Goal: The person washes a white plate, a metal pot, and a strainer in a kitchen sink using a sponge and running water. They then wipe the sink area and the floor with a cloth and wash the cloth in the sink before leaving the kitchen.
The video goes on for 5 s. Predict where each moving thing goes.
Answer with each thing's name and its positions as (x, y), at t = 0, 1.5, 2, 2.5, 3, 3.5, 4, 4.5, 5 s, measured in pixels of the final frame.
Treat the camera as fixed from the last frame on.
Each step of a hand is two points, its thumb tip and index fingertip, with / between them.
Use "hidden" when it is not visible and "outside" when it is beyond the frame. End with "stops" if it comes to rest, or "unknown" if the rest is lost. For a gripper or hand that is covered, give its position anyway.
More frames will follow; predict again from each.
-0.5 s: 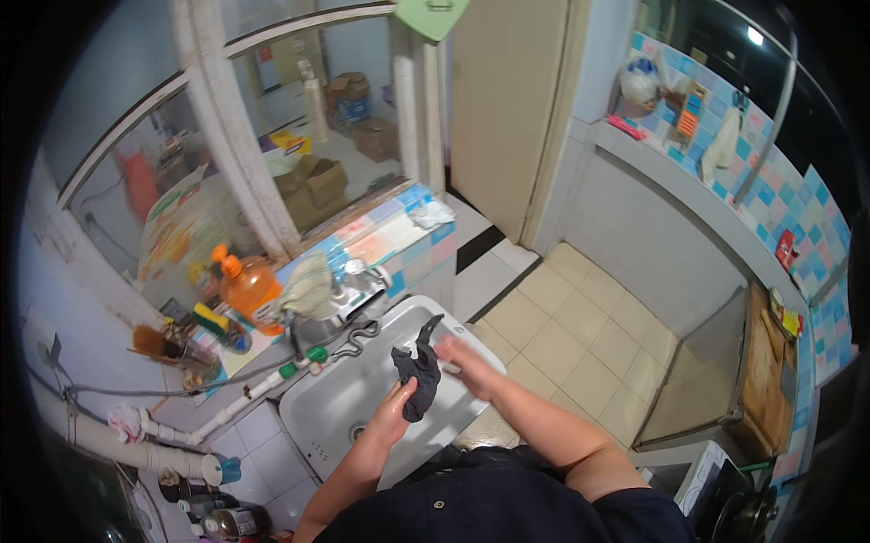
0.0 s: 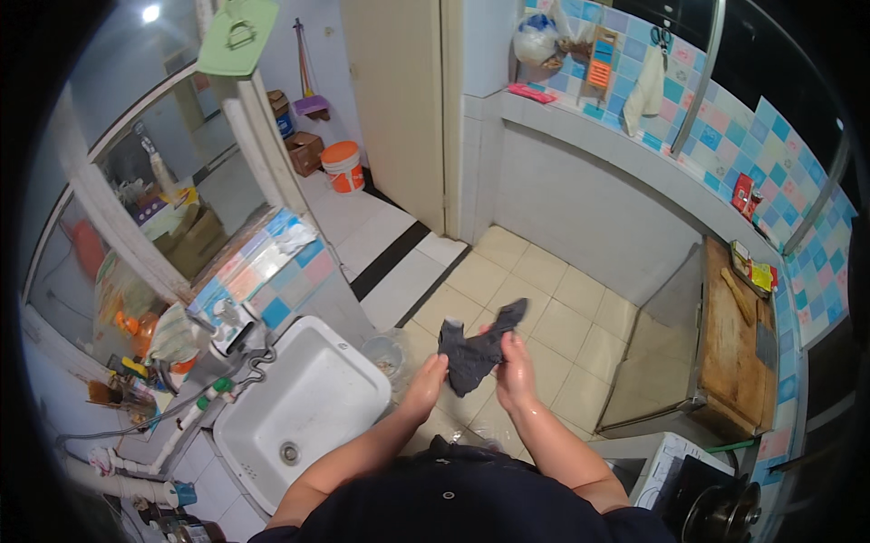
dark gray cloth: (474, 353) (435, 162) (380, 129) (326, 132) (294, 132) (294, 114) (282, 101) (284, 93) (282, 89)
left hand: (443, 355)/(455, 354) (420, 155)/(412, 158) (371, 137)/(382, 133) (309, 134)/(314, 133) (282, 134)/(285, 136) (292, 112)/(296, 115) (278, 99)/(285, 98) (279, 91)/(286, 91) (276, 89)/(282, 86)
right hand: (512, 331)/(494, 330) (449, 151)/(443, 154) (386, 135)/(371, 129) (331, 120)/(327, 127) (293, 122)/(288, 130) (289, 107)/(287, 107) (305, 71)/(305, 67) (328, 41)/(328, 32) (303, 65)/(304, 59)

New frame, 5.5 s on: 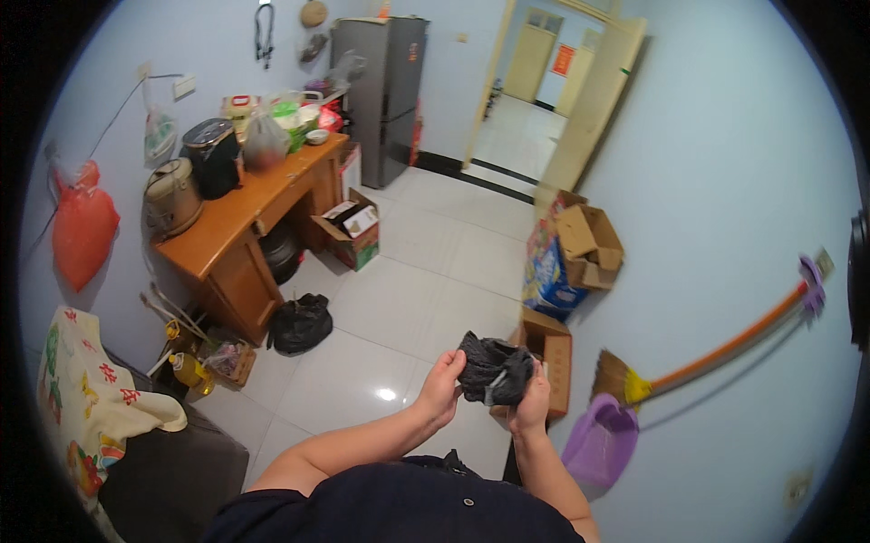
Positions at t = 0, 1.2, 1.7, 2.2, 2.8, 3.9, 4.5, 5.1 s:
dark gray cloth: (493, 371) (479, 183) (470, 152) (492, 134) (490, 109) (515, 102) (531, 110) (535, 95)
left hand: (458, 349)/(469, 354) (460, 181)/(469, 192) (471, 155)/(477, 154) (486, 126)/(489, 132) (489, 109)/(493, 113) (453, 40)/(445, 36) (460, 73)/(452, 70) (532, 95)/(536, 101)
right hand: (531, 361)/(508, 352) (487, 183)/(486, 184) (471, 136)/(472, 137) (501, 128)/(492, 128) (488, 104)/(490, 100) (526, 101)/(521, 100) (540, 109)/(537, 110) (534, 90)/(534, 89)

